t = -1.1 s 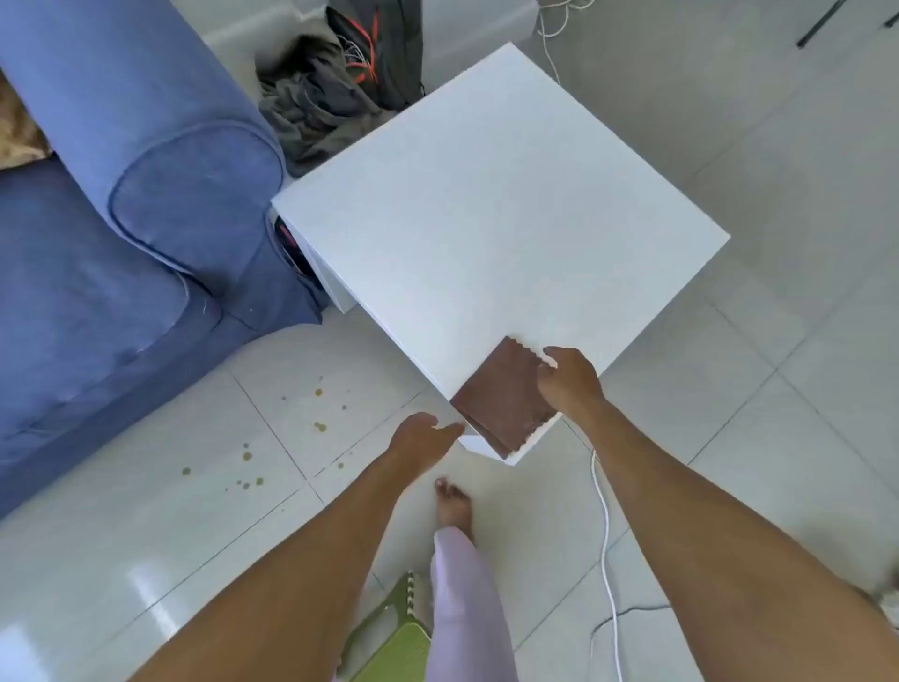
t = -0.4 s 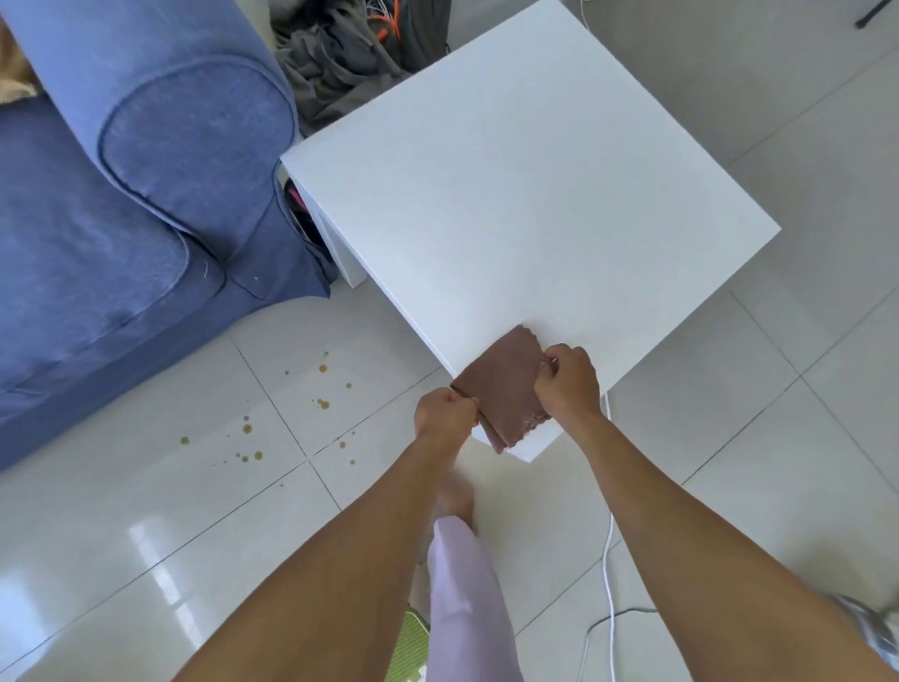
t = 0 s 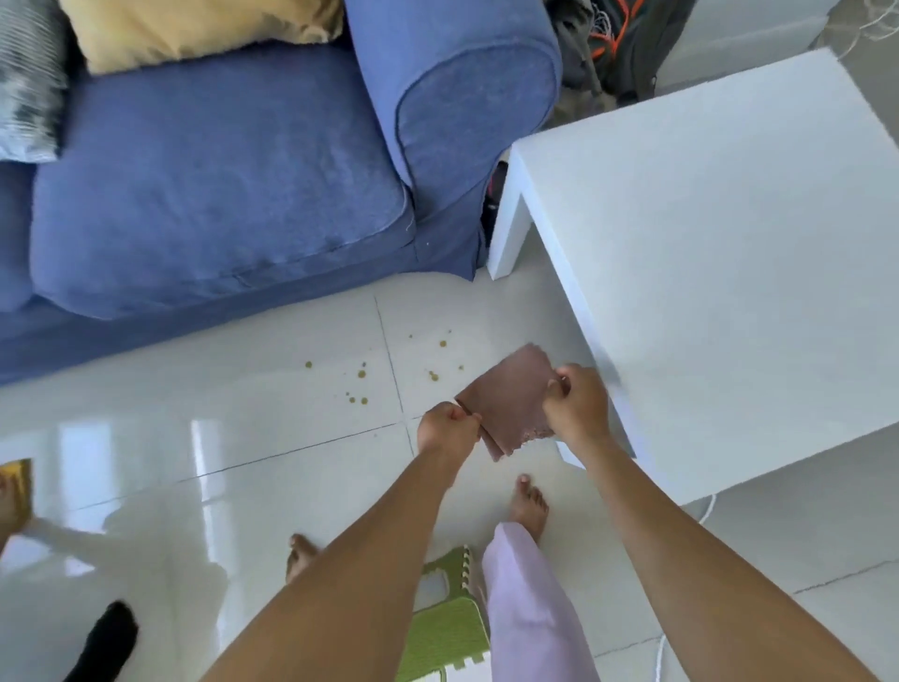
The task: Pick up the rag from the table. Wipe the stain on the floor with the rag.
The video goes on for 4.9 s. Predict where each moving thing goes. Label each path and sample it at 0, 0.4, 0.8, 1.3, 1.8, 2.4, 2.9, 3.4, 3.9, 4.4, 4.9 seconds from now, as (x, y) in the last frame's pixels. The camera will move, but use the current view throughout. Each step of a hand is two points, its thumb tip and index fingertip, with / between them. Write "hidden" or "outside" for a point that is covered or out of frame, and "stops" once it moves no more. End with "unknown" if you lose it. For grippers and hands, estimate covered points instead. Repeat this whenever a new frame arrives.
brown folded rag: (510, 399) (369, 443) (381, 447) (384, 436) (374, 374) (338, 399) (334, 323) (399, 447) (457, 333) (447, 387) (396, 398)
left hand: (474, 418)/(469, 425) (337, 459)/(333, 464) (351, 453)/(351, 454) (308, 414)/(294, 406) (303, 413)/(280, 402) (297, 419)/(282, 400) (300, 416)/(282, 400) (296, 415)/(278, 401) (342, 398)/(326, 382) stops
right hand: (559, 385)/(549, 388) (408, 422)/(402, 427) (406, 434)/(406, 430) (367, 445)/(367, 427) (357, 380)/(358, 359) (330, 419)/(320, 403) (314, 330)/(313, 310) (381, 458)/(380, 436) (436, 327)/(451, 309) (433, 402)/(424, 382) (376, 409)/(372, 388)

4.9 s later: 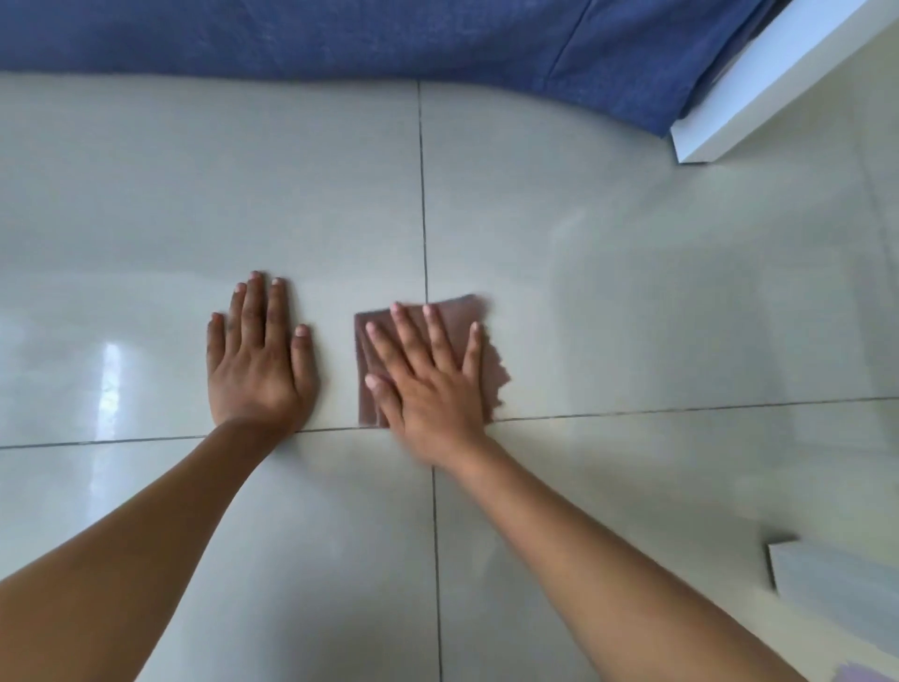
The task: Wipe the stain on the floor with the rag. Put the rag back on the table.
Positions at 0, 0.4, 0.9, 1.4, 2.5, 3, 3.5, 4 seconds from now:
brown folded rag: (428, 363) (607, 320) (410, 210) (392, 452) (356, 420) hidden hidden hidden
left hand: (299, 329)/(271, 281) (300, 329)/(272, 282) (302, 330)/(275, 282) (302, 327)/(270, 273) (144, 396)/(197, 292) unknown
right hand: (376, 377)/(376, 325) (565, 328)/(558, 287) (359, 214)/(360, 171) (351, 450)/(354, 411) (478, 418)/(435, 425) unknown

